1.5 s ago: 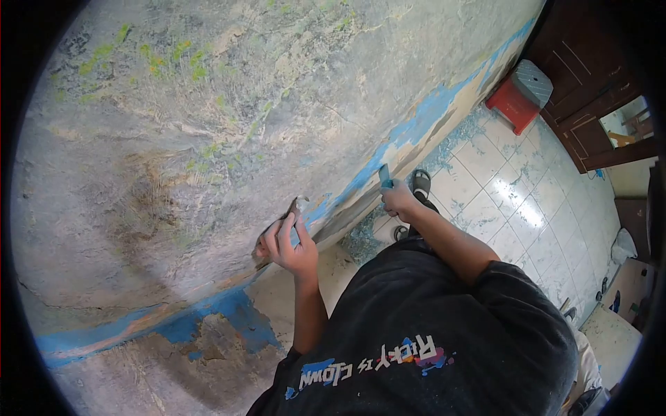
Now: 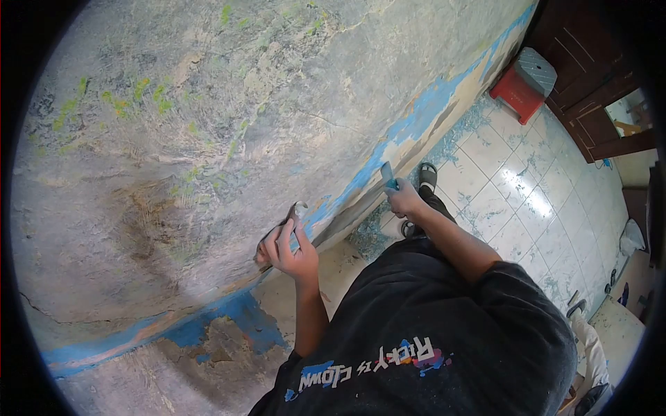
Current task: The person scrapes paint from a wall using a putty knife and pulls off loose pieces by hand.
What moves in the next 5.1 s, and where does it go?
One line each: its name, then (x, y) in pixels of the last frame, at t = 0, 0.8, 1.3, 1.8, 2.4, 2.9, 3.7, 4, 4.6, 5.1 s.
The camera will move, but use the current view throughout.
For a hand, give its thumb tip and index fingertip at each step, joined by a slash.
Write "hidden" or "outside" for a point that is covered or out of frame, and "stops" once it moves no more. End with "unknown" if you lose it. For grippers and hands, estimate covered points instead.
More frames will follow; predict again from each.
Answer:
blue putty knife: (390, 180) (392, 180) (390, 180) (385, 182) (385, 183) (380, 185) (377, 188) (376, 188) (381, 189) (384, 184)
right hand: (386, 189)/(388, 191) (383, 185)/(385, 186) (384, 187)/(387, 188) (381, 189)/(383, 192) (380, 193)/(381, 192) (374, 195)/(377, 195) (371, 197)/(374, 198) (369, 198)/(371, 198) (385, 189)/(381, 196) (382, 189)/(382, 188)

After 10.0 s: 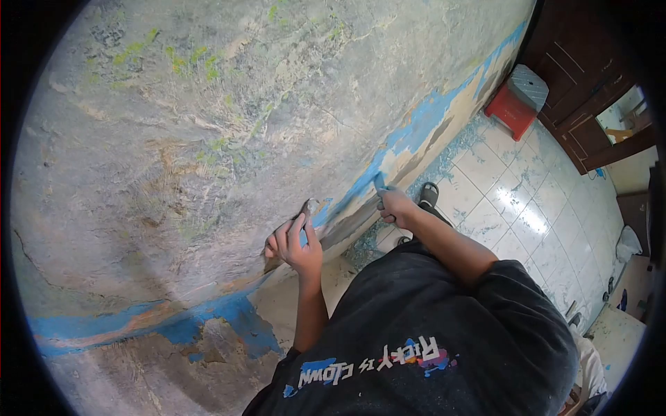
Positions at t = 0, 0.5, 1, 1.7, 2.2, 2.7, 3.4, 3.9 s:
blue putty knife: (380, 188) (389, 192) (388, 182) (387, 184) (386, 183) (391, 179) (388, 179) (386, 183)
rolled piece of sandpaper: (303, 218) (301, 220) (299, 221) (298, 220) (300, 213) (313, 193) (290, 199) (285, 199)
left hand: (307, 222)/(304, 217) (306, 223)/(300, 217) (304, 222)/(299, 217) (304, 220)/(300, 216) (306, 214)/(301, 210) (317, 196)/(314, 189) (294, 199)/(288, 195) (286, 200)/(283, 199)
right hand: (379, 188)/(378, 195) (393, 190)/(388, 196) (393, 186)/(391, 188) (389, 183)/(388, 184) (389, 180)/(386, 187) (391, 184)/(390, 180) (392, 184)/(389, 182) (392, 185)/(386, 193)

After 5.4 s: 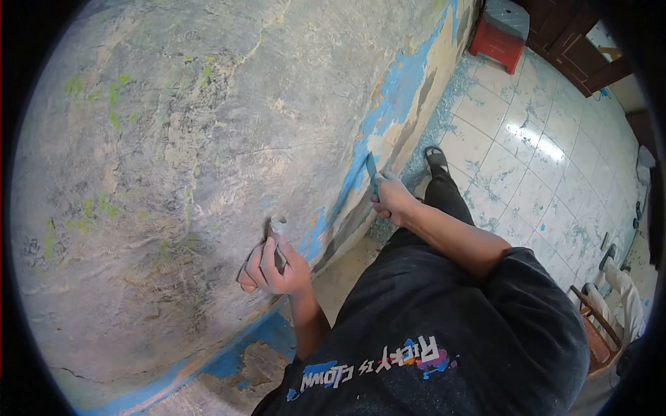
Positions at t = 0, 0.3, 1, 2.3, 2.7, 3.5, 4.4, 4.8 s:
blue putty knife: (374, 178) (377, 176) (384, 172) (381, 172) (387, 169) (381, 177) (376, 176) (374, 174)
right hand: (377, 174)/(372, 180) (380, 173)/(376, 179) (386, 169)/(383, 175) (381, 175)/(380, 182) (387, 171)/(384, 176) (383, 183)/(387, 178) (378, 191)/(383, 187) (378, 186)/(383, 179)

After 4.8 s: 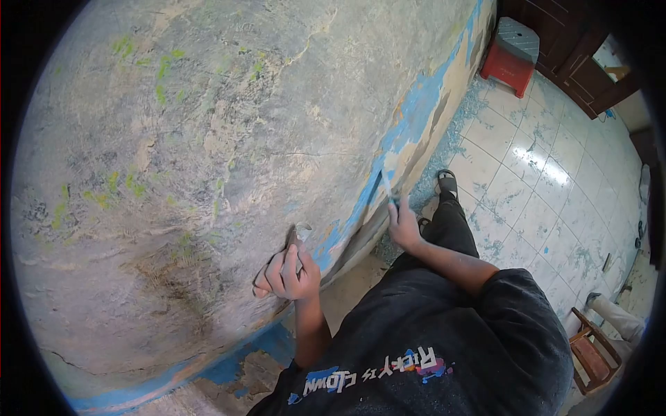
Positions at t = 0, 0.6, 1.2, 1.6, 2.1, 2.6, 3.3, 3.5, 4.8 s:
blue putty knife: (388, 190) (388, 195) (388, 196) (391, 196) (406, 168) (399, 150) (403, 147) (402, 155) (398, 157)
rolled piece of sandpaper: (298, 244) (299, 242) (299, 242) (298, 242) (290, 246) (303, 223) (317, 215) (318, 216) (303, 232)
left hand: (295, 246)/(296, 247) (297, 244)/(295, 246) (296, 244)/(297, 245) (293, 248)/(296, 249) (291, 249)/(287, 250) (310, 230)/(296, 226) (321, 220)/(308, 216) (322, 220)/(308, 217) (310, 237)/(295, 236)
right hand: (392, 202)/(397, 196) (393, 204)/(399, 202) (390, 207)/(397, 205) (394, 210)/(401, 205) (418, 175)/(418, 168) (414, 152)/(414, 144) (414, 146)/(406, 139) (413, 153)/(404, 146) (410, 159)/(406, 153)

